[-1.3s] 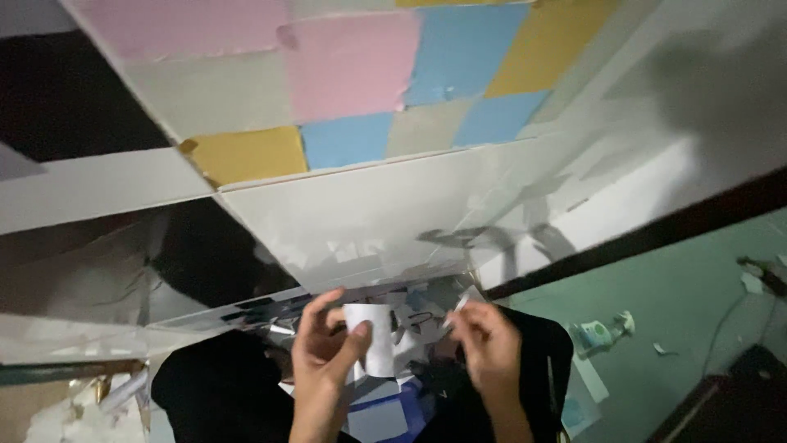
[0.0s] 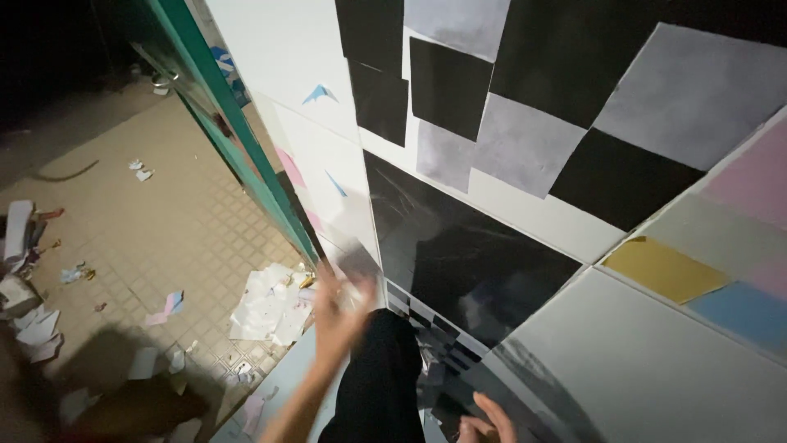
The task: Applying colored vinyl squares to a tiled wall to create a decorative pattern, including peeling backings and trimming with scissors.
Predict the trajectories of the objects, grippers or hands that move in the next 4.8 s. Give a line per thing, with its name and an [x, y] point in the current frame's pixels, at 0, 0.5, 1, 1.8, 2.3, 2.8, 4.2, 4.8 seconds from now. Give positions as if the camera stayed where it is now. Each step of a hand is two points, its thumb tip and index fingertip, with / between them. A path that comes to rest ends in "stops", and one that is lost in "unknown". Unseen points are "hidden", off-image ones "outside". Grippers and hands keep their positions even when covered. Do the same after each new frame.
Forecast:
white-backed vinyl square: [358, 267] [308, 158] [458, 384] outside outside outside outside outside
left hand: [380, 289]/[372, 293] [331, 144]/[311, 155] [446, 381]/[442, 354] outside outside outside outside outside

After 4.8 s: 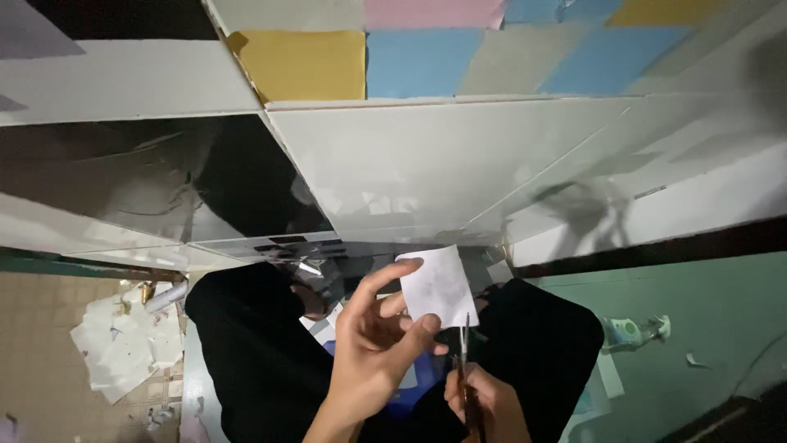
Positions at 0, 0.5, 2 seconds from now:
white-backed vinyl square: [438, 288] [431, 287] [486, 309]
scissors with orange handles: [466, 375] [456, 375] [600, 337]
left hand: [436, 323]/[418, 267] [428, 317]/[401, 263] [438, 334]/[430, 282]
right hand: [463, 379]/[448, 395] [439, 434]/[450, 398] [521, 337]/[540, 326]

